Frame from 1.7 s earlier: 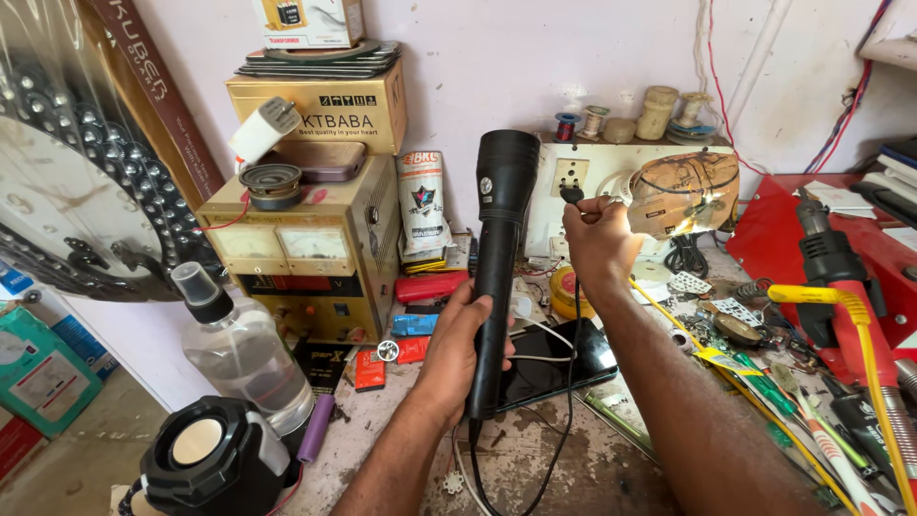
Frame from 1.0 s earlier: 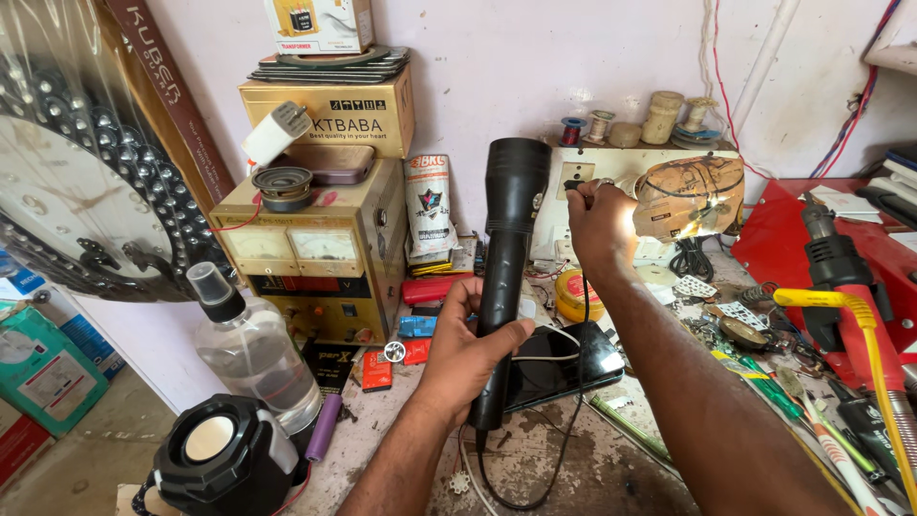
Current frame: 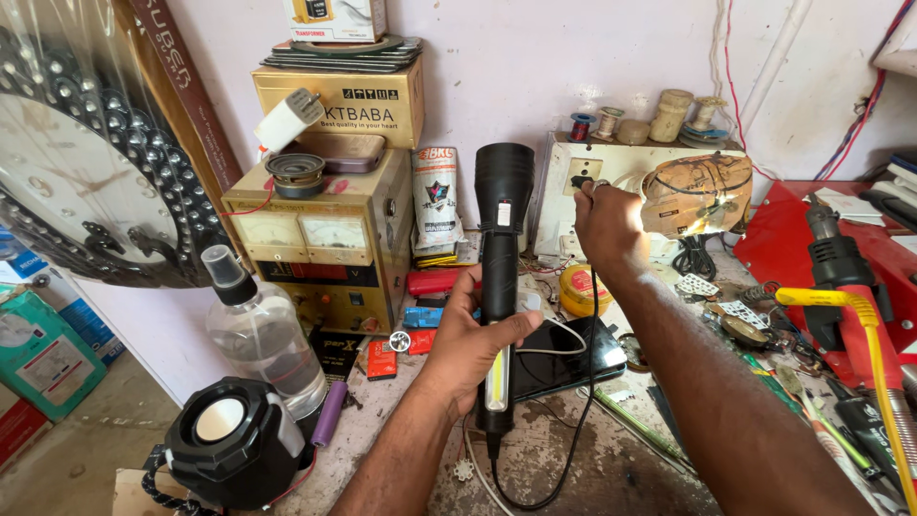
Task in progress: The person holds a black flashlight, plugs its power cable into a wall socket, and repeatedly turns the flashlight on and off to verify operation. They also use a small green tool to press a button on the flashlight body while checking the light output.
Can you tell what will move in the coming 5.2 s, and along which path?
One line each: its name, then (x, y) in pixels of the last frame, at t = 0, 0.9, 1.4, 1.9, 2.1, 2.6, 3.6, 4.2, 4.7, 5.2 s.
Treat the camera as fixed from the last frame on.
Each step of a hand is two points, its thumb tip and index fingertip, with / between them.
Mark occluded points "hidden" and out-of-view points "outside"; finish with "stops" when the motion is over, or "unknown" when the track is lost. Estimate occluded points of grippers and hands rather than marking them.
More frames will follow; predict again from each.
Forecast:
left hand: (537, 319)/(508, 274) (547, 329)/(520, 283) (545, 324)/(515, 281) (547, 325)/(519, 278) (546, 324)/(518, 279) (547, 321)/(519, 279) (538, 329)/(513, 279) (551, 329)/(523, 294) stops

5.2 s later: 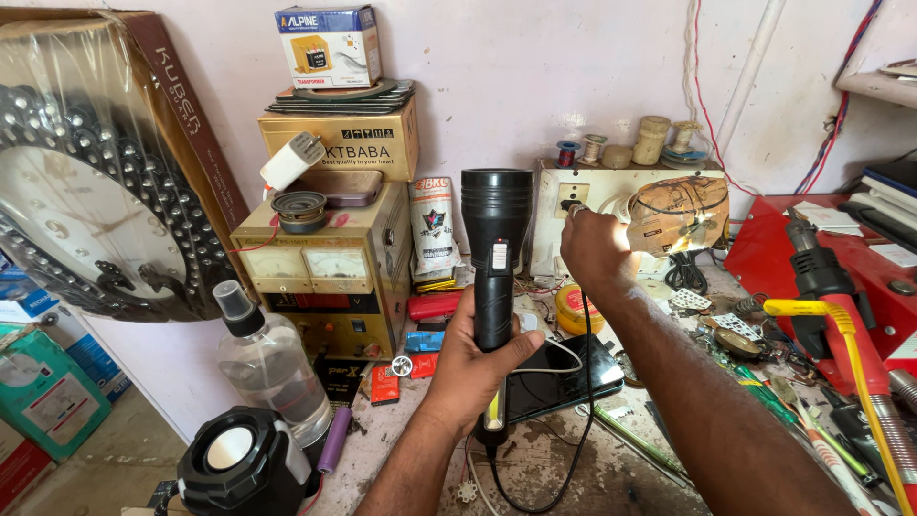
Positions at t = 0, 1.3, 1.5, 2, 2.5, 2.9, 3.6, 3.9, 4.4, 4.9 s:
black flashlight: (493, 298) (495, 294) (495, 293) (502, 291) (509, 292) (511, 290) (501, 288) (517, 284) (506, 293) (512, 293)
black power cable with plug: (590, 414) (592, 412) (592, 407) (597, 403) (601, 402) (606, 404) (607, 399) (614, 400) (601, 407) (607, 408)
left hand: (541, 339)/(515, 308) (544, 335)/(519, 302) (543, 331)/(518, 300) (549, 330)/(525, 302) (555, 331)/(530, 299) (555, 334)/(538, 296) (538, 333)/(531, 335) (562, 318)/(546, 320) (544, 316)/(525, 319) (552, 316)/(534, 319)
right hand: (566, 220)/(576, 232) (561, 239)/(580, 202) (558, 244)/(582, 204) (561, 249)/(586, 206) (564, 250)/(590, 206) (569, 251)/(596, 205) (579, 240)/(610, 197) (587, 245)/(613, 201) (570, 254)/(596, 212) (579, 250)/(600, 210)

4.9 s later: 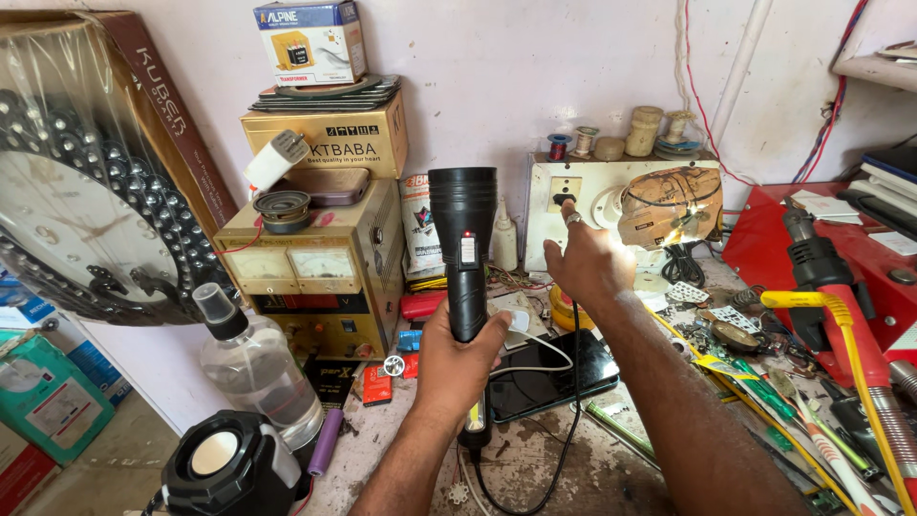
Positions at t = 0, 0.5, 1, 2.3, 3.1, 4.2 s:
left hand: (509, 317)/(489, 320) (508, 315)/(489, 318) (503, 346)/(490, 341) (509, 330)/(497, 341) (514, 332)/(502, 343) (505, 331)/(489, 335)
right hand: (547, 245)/(571, 202) (548, 244)/(568, 201) (545, 244)/(567, 202) (546, 249)/(568, 212) (558, 243)/(567, 210) (555, 244)/(558, 215)

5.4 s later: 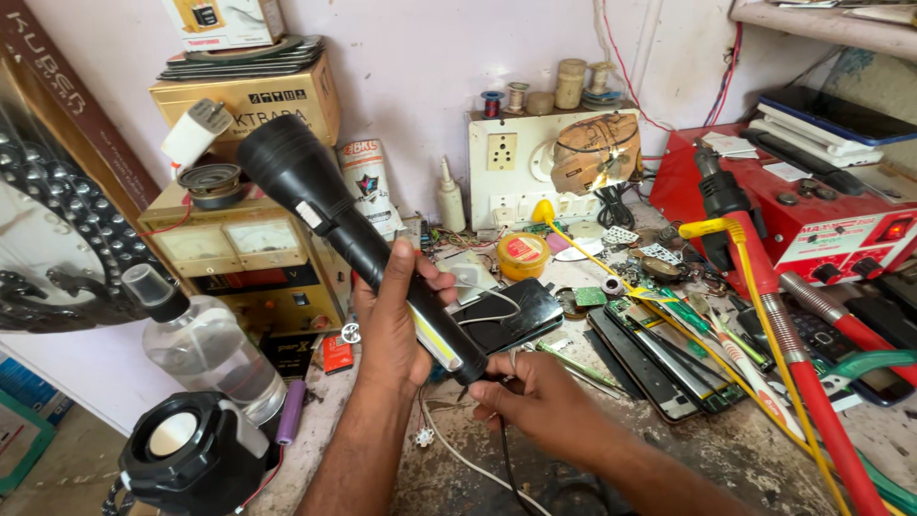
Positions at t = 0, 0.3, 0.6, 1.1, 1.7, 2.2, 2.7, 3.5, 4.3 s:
black flashlight: (365, 251) (392, 240) (406, 253) (395, 231) (443, 260) (387, 269) (385, 269) (417, 281) (370, 295)
black power cable with plug: (513, 484) (518, 388) (624, 434) (666, 313) stops
black tweezers: (671, 353) (671, 353) (671, 353) (671, 353) (671, 353) (671, 353) (671, 353) (674, 352) (479, 508)
left hand: (404, 247)/(412, 260) (450, 239)/(437, 255) (435, 232)/(437, 259) (425, 223)/(427, 244) (469, 269)/(481, 272) (432, 263)/(422, 271) (429, 270)/(417, 279) (446, 274)/(446, 281) (398, 278)/(396, 292)
right hand: (471, 388)/(471, 393) (502, 376)/(499, 379) (511, 378)/(524, 376) (565, 377)/(576, 367) (485, 378)/(490, 367) (462, 430)/(483, 390) (492, 420)/(487, 408) (662, 366)/(671, 350) outside/(419, 505)

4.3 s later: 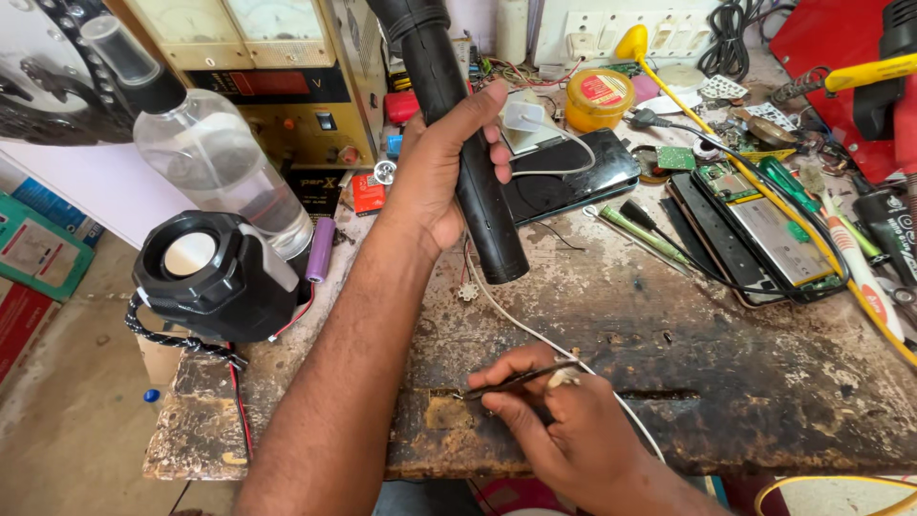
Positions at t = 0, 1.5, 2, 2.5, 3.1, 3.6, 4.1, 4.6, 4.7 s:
black flashlight: (450, 115) (531, 116) (624, 79) (608, 70) (588, 78) (586, 66) (687, 11) outside (791, 32)
black tweezers: (521, 378) (618, 270) (616, 259) (698, 219) (699, 216) (664, 210) hidden hidden hidden
left hand: (497, 90)/(485, 116) (544, 110)/(563, 127) (628, 43)/(653, 88) (664, 52)/(645, 66) (644, 77)/(620, 83) (632, 75)/(618, 73) (726, 47)/(708, 15) (893, 234)/outside (885, 78)/(866, 32)
right hand: (498, 402)/(493, 385) (629, 276)/(625, 262) (663, 258)/(656, 245) (711, 204)/(703, 217) (680, 213)/(674, 213) (708, 209)/(703, 187) (723, 203)/(683, 194) (729, 192)/(665, 181) (739, 176)/(673, 171)

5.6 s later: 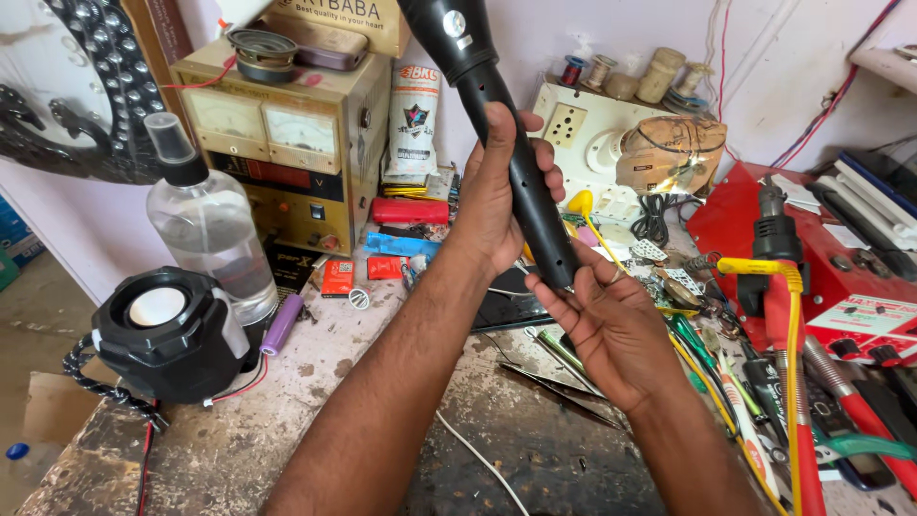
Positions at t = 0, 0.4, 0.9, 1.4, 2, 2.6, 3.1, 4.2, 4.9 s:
black flashlight: (504, 132) (496, 131) (510, 132) (521, 128) (580, 138) (597, 167) (591, 197) (616, 157) (610, 172)
left hand: (490, 111)/(535, 125) (477, 116)/(532, 125) (491, 113)/(554, 117) (518, 111)/(544, 126) (613, 179)/(590, 130) (618, 200)/(606, 180) (623, 201)/(599, 205) (640, 237)/(604, 136) (634, 244)/(596, 125)
right hand: (583, 275)/(561, 248) (592, 273)/(571, 241) (596, 272)/(571, 238) (574, 288)/(586, 234) (597, 293)/(597, 244) (606, 325)/(607, 275) (626, 324)/(618, 271) (638, 308)/(660, 260) (582, 331)/(572, 310)

